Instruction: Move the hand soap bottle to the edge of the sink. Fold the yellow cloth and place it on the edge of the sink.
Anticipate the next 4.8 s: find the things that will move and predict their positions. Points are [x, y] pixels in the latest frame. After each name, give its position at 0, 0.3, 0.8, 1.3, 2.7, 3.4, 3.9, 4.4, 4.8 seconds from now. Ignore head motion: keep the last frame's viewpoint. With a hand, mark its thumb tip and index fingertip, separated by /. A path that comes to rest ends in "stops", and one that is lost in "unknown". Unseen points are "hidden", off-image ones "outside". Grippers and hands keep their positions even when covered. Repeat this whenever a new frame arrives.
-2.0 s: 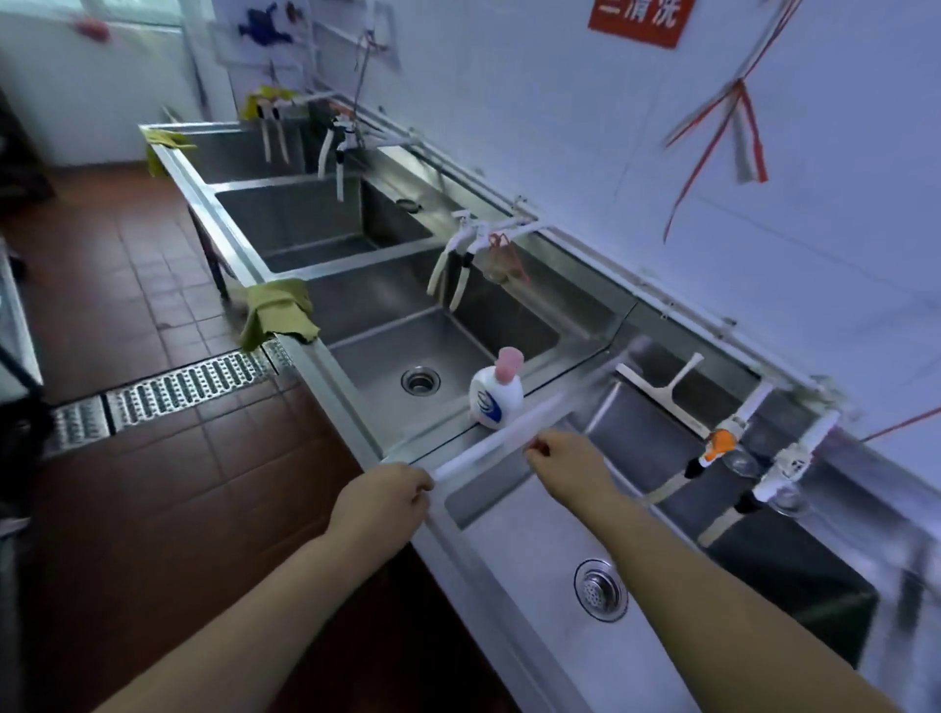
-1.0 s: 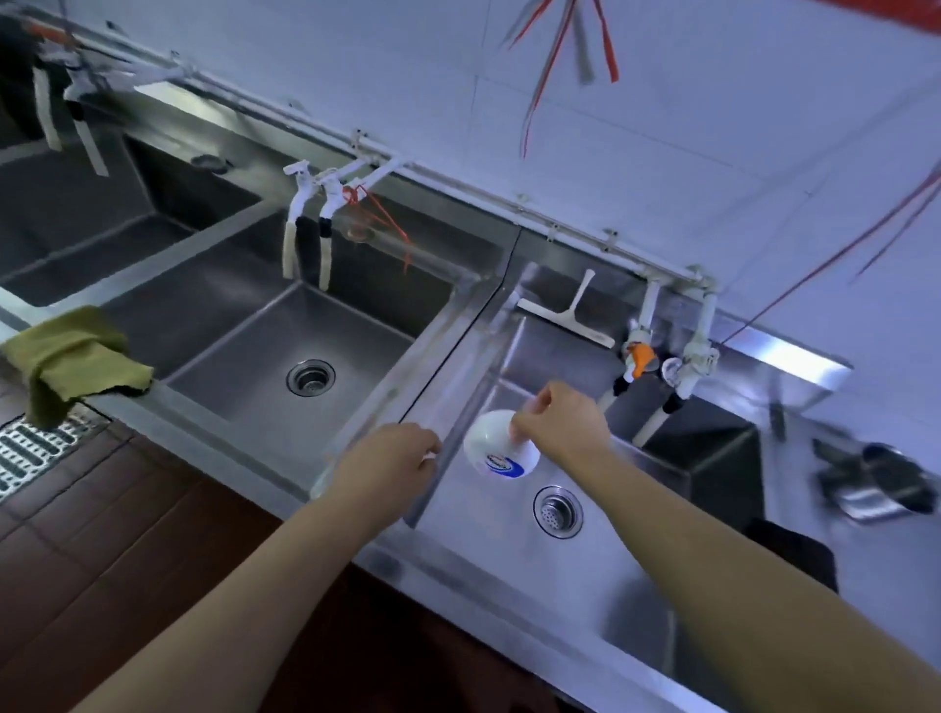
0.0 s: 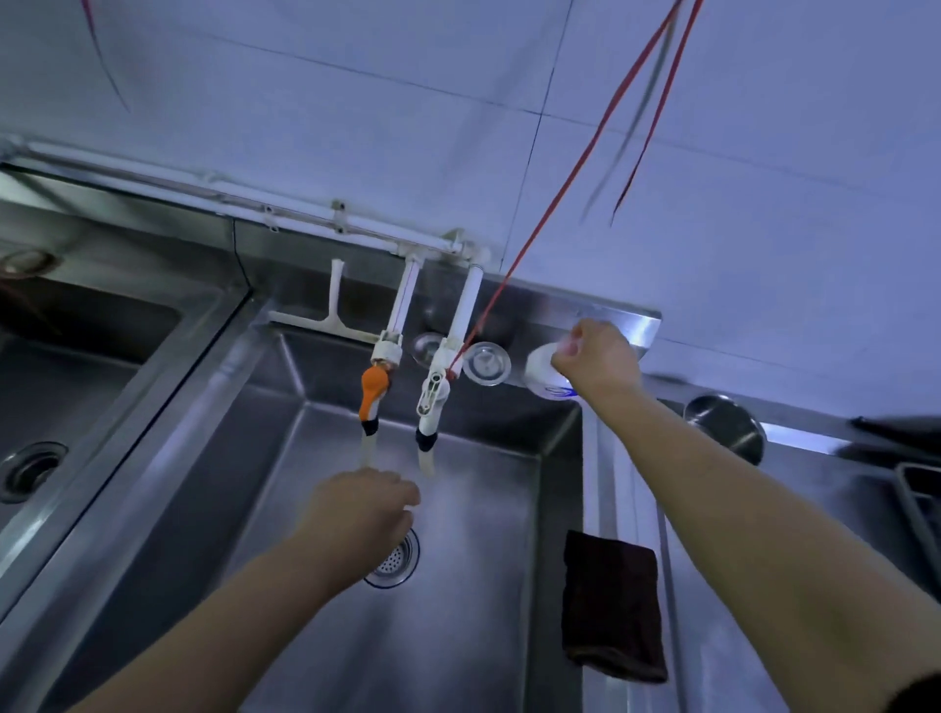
left hand: [411, 496]/[419, 485] [425, 481]/[432, 469] [431, 483]/[439, 468] [306, 518]/[318, 497] outside outside outside outside outside
right hand: [568, 347]/[571, 345] [569, 332]/[574, 325] [575, 339]/[581, 323] [401, 471]/[401, 474] outside outside outside outside outside

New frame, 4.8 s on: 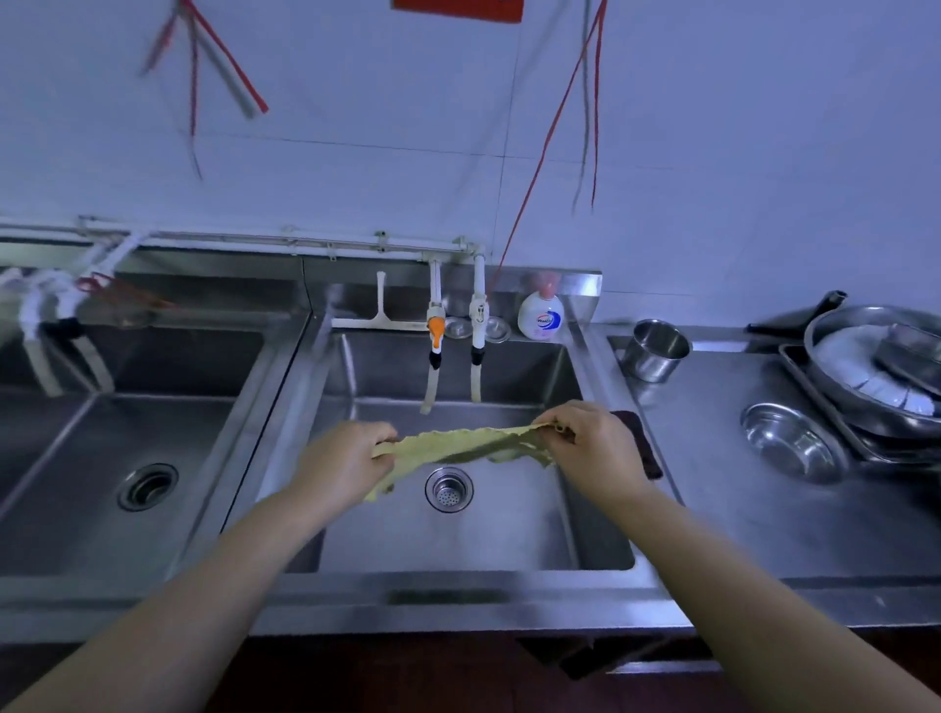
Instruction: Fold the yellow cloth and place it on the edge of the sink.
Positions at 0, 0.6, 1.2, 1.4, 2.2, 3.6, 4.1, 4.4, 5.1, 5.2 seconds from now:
yellow cloth: [459, 447] [147, 554] [135, 554] [144, 555] [133, 569] [220, 417] [426, 393] [564, 380] [596, 365] [594, 366]
left hand: [389, 454]/[394, 450] [52, 556]/[38, 563] [58, 543]/[76, 537] [73, 634]/[80, 616] [59, 681]/[116, 647] [199, 380]/[183, 390] [428, 353]/[414, 353] [543, 387]/[541, 384] [578, 381]/[575, 378] [578, 383]/[573, 383]
right hand: [542, 433]/[536, 429] [272, 449]/[281, 459] [254, 468]/[241, 477] [275, 500]/[265, 506] [174, 518]/[173, 522] [307, 393]/[294, 397] [452, 369]/[465, 384] [580, 366]/[587, 381] [615, 377]/[612, 371] [615, 377]/[611, 371]

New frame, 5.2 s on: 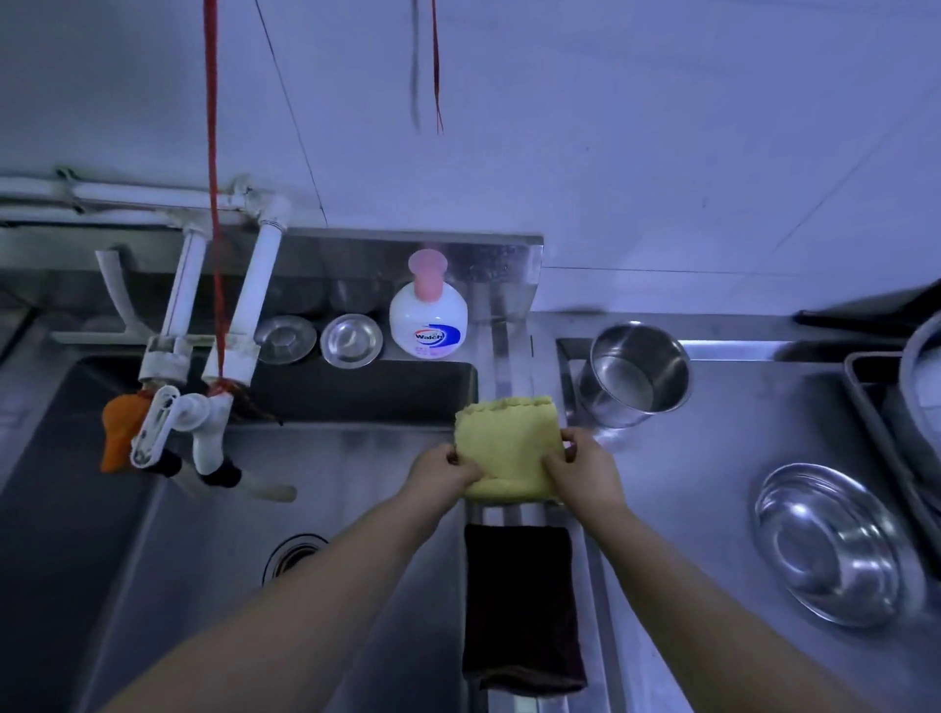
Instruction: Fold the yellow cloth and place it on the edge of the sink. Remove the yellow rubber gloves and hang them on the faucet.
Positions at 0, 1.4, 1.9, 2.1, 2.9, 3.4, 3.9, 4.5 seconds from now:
left hand: [479, 473]/[474, 466] [494, 497]/[477, 485] [450, 503]/[437, 485] [369, 559]/[370, 541] unknown
right hand: [551, 457]/[550, 437] [566, 482]/[584, 472] [568, 487]/[572, 468] [489, 520]/[482, 502] unknown

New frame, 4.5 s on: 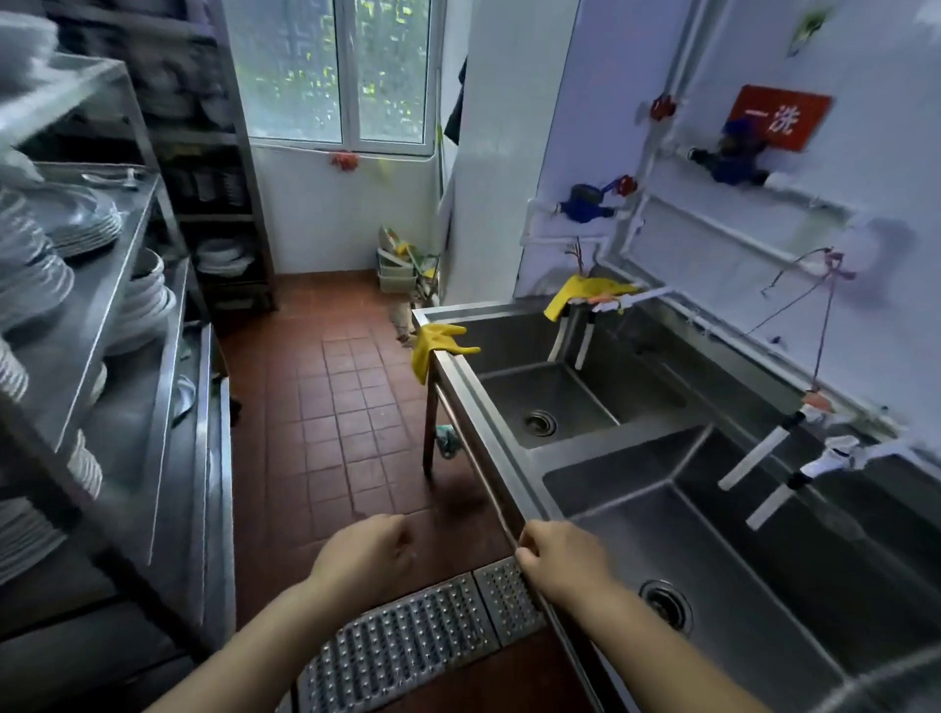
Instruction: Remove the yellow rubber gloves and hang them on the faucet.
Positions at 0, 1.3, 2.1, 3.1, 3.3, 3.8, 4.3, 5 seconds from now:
yellow rubber glove: [437, 345] [443, 348] [458, 320] [539, 354] [562, 392] [677, 621] outside hidden
yellow rubber glove: [585, 293] [585, 293] [574, 304] [594, 371] [612, 429] outside outside hidden
left hand: [414, 544]/[410, 532] [434, 320]/[435, 318] [476, 285]/[476, 282] [553, 313]/[549, 306] [584, 352]/[583, 346] [742, 578]/[722, 560] outside unknown
right hand: [515, 542]/[520, 541] [515, 343]/[512, 348] [552, 287]/[558, 297] [624, 319]/[614, 315] [660, 371]/[644, 375] outside outside unknown

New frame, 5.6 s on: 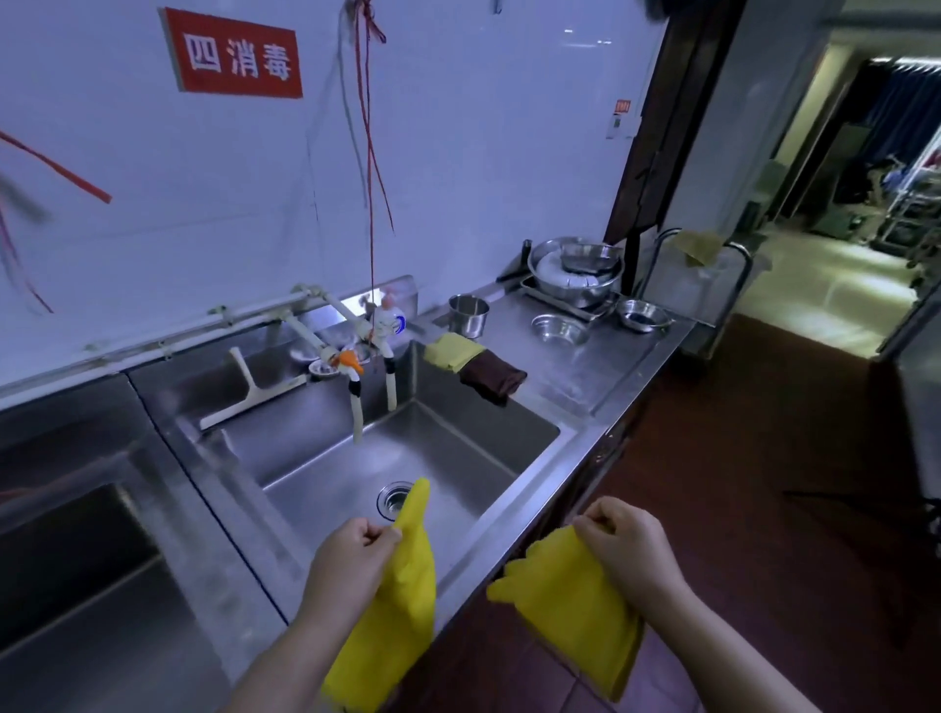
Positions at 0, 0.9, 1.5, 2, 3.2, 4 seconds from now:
yellow rubber glove: [391, 610] [455, 412] [446, 374] [472, 359] [420, 324] [404, 277]
yellow rubber glove: [573, 607] [481, 353] [473, 355] [470, 350] [421, 313] [405, 272]
left hand: [394, 530]/[386, 551] [442, 396]/[441, 404] [437, 349]/[436, 356] [461, 349]/[458, 342] [406, 349]/[398, 350] [358, 246]/[364, 244]
right hand: [577, 520]/[586, 541] [472, 316]/[476, 320] [475, 333]/[484, 333] [483, 334]/[472, 325] [423, 270]/[426, 264] [420, 269]/[433, 266]

